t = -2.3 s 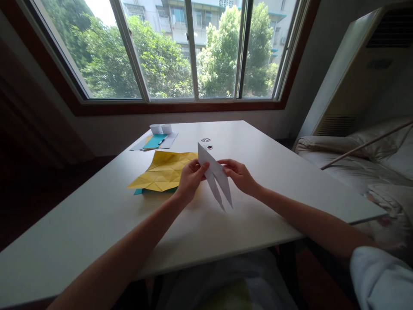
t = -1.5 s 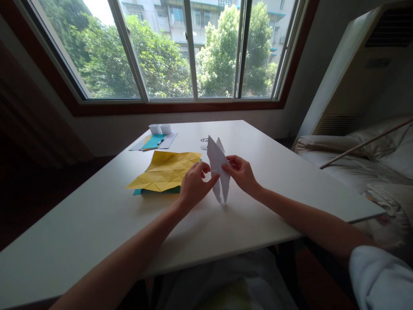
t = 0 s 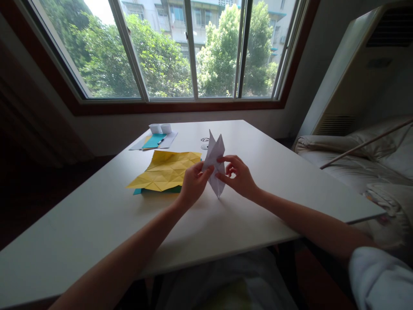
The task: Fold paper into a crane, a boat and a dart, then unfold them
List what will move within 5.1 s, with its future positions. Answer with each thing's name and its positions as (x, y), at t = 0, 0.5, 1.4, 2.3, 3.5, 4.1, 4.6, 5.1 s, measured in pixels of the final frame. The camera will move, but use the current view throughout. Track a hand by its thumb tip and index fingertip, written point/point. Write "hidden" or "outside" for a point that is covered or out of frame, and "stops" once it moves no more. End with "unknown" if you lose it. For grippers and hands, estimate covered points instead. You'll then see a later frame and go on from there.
white origami paper: (216, 164) (215, 168) (214, 170) (214, 167) (216, 169) (214, 173) stops
left hand: (214, 167)/(215, 168) (212, 167)/(205, 159) (211, 169)/(205, 157) (206, 167)/(202, 159) (208, 167)/(206, 171) (210, 170)/(207, 166) (211, 171)/(211, 165) (208, 171)/(206, 167)
right hand: (219, 175)/(218, 162) (224, 163)/(223, 158) (222, 169)/(224, 167) (226, 161)/(224, 160) (226, 163)/(224, 158) (225, 169)/(217, 167) (219, 176)/(217, 164) (223, 170)/(221, 170)

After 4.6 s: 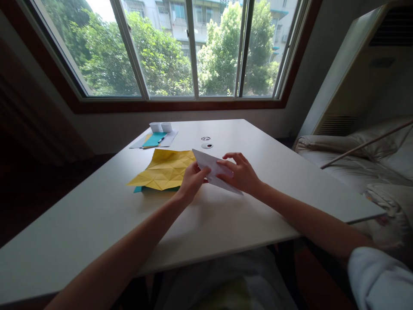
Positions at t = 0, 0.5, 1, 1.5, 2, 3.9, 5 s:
white origami paper: (215, 171) (213, 171) (211, 169) (217, 171) (222, 165) (218, 179) (225, 154)
left hand: (211, 169)/(211, 164) (208, 170)/(206, 166) (206, 167)/(203, 163) (212, 167)/(208, 159) (210, 162)/(212, 165) (199, 172)/(205, 169) (187, 152)/(204, 153)
right hand: (219, 175)/(217, 162) (223, 168)/(221, 169) (224, 169)/(223, 168) (222, 166)/(218, 161) (225, 162)/(228, 162) (230, 174)/(218, 170) (239, 148)/(233, 153)

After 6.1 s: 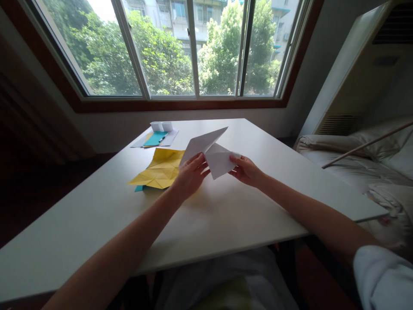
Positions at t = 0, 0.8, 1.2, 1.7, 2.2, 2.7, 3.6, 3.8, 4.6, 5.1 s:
white origami paper: (211, 153) (227, 170) (238, 186) (229, 178) (232, 178) (231, 168) (234, 169) (225, 162) (227, 176) (221, 174)
left hand: (203, 154)/(206, 153) (207, 164)/(212, 162) (215, 179)/(219, 179) (211, 163)/(217, 166) (217, 169)/(218, 167) (215, 166)/(211, 157) (209, 163)/(207, 164) (196, 153)/(198, 153) (197, 154)/(209, 154) (194, 152)/(193, 143)
right hand: (231, 156)/(229, 154) (250, 144)/(227, 159) (240, 161)/(232, 171) (241, 162)/(235, 161) (241, 163)/(235, 160) (238, 156)/(234, 150) (237, 157)/(234, 153) (238, 158)/(235, 153) (245, 160)/(240, 151) (240, 162)/(234, 153)

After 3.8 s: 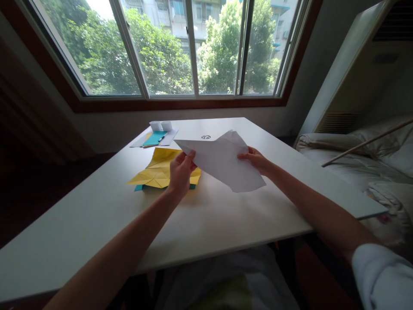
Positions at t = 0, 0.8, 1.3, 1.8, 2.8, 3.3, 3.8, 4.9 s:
white origami paper: (225, 161) (227, 174) (221, 173) (180, 153) (173, 169) (147, 170) (119, 172) (122, 174)
teal paper sheet: (158, 188) (158, 188) (158, 188) (158, 188) (158, 188) (114, 192) (78, 196) (122, 191)
left hand: (196, 152)/(198, 152) (197, 153)/(208, 153) (194, 151)/(192, 142) (158, 150)/(152, 134) (182, 172)/(180, 166) unknown
right hand: (238, 157)/(235, 152) (245, 158)/(240, 150) (240, 161)/(234, 152) (202, 148)/(205, 136) (186, 172)/(190, 162) (204, 171)/(202, 162) (227, 167)/(226, 161) unknown

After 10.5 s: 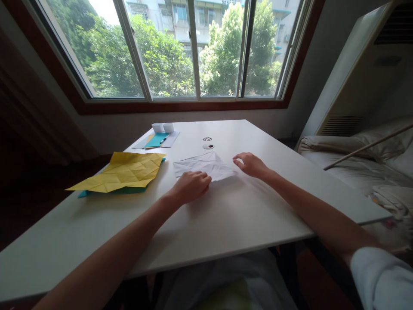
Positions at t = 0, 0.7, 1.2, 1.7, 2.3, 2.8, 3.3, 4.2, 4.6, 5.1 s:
white origami paper: (205, 168) (216, 184) (215, 186) (213, 185) (212, 185) (211, 185) (213, 179) (214, 176) stops
left hand: (208, 184)/(206, 187) (211, 190)/(213, 178) (207, 197)/(202, 173) (196, 173)/(188, 178) (188, 164)/(183, 165) (195, 173)/(192, 170) (194, 167)/(192, 163) (195, 179)/(194, 173) (195, 180)/(192, 177) (195, 179)/(192, 178)
right hand: (233, 161)/(233, 161) (223, 183)/(217, 173) (236, 198)/(225, 173) (237, 199)/(225, 172) unknown

